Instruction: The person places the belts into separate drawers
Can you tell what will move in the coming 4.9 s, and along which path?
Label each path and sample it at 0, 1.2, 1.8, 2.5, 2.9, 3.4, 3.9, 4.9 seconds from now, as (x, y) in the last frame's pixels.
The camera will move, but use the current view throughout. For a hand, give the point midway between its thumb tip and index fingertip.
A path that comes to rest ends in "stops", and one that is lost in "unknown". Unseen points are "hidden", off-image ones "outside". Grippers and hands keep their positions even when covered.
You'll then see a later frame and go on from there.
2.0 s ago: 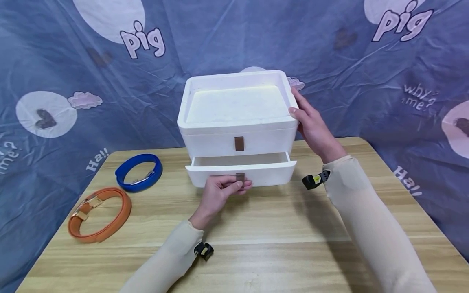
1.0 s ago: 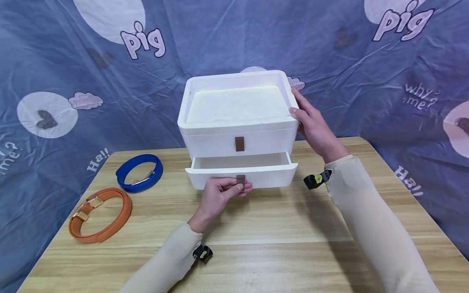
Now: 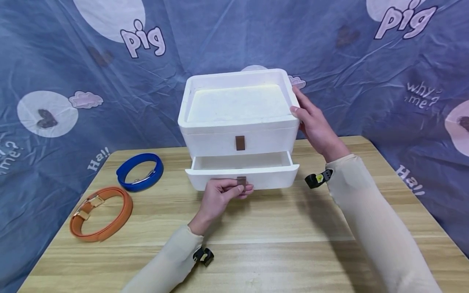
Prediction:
left hand: (250, 187) (250, 189) (252, 191) (253, 192) (253, 193) (253, 194) (253, 196) (253, 199)

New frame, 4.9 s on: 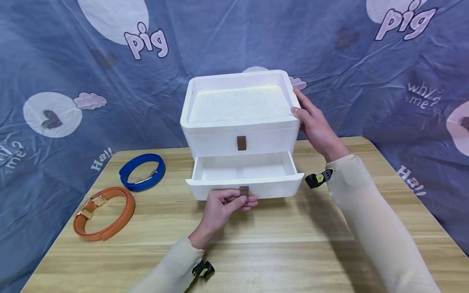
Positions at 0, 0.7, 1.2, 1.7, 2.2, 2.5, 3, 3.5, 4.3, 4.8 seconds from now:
left hand: (254, 198) (253, 201) (254, 202) (253, 204) (254, 205) (254, 205) (254, 206) (255, 209) (256, 211) (256, 214)

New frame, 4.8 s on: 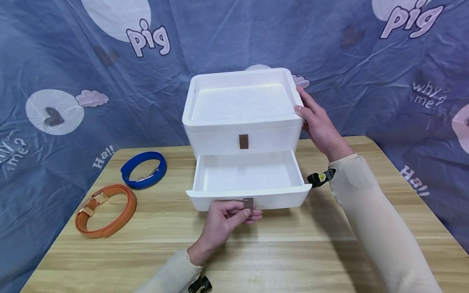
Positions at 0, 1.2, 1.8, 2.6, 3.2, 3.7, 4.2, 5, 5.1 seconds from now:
left hand: (257, 213) (258, 220) (258, 219) (257, 220) (223, 221) (153, 184) (151, 169) (160, 175) (159, 176)

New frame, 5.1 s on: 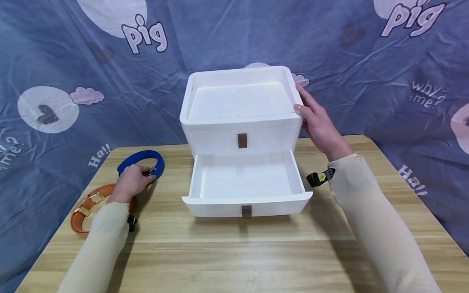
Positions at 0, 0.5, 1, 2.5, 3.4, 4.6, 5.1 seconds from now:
coiled blue belt: (141, 168) (141, 169) (141, 168) (138, 163) (139, 167) (142, 164) (149, 162)
left hand: (156, 176) (156, 180) (155, 181) (149, 177) (147, 182) (149, 188) (154, 188)

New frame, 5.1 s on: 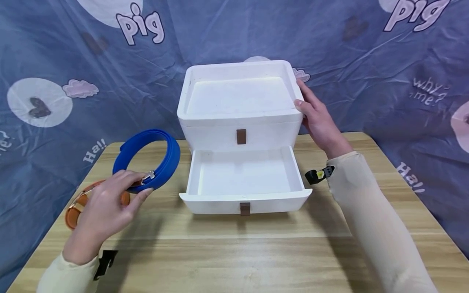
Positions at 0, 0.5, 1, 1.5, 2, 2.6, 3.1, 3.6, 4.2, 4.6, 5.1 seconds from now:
coiled blue belt: (147, 160) (151, 163) (163, 166) (175, 169) (188, 172) (195, 171) (202, 172) (215, 172) (226, 174) (230, 177) (232, 176)
left hand: (152, 186) (157, 189) (167, 193) (175, 200) (188, 202) (195, 201) (200, 200) (213, 201) (224, 202) (227, 203) (229, 199)

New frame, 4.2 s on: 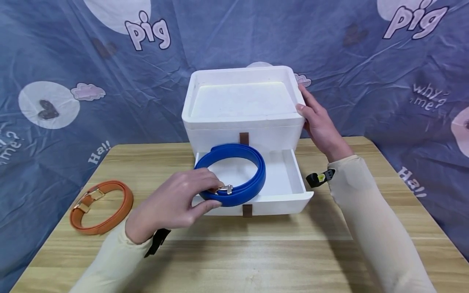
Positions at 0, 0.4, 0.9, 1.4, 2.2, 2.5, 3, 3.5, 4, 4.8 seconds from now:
coiled blue belt: (229, 174) (233, 177) (235, 177) (235, 176) (236, 170) (239, 169) (240, 171) stops
left hand: (227, 202) (230, 203) (232, 199) (234, 196) (236, 185) (239, 184) (243, 188) (242, 196) (242, 195) (246, 182)

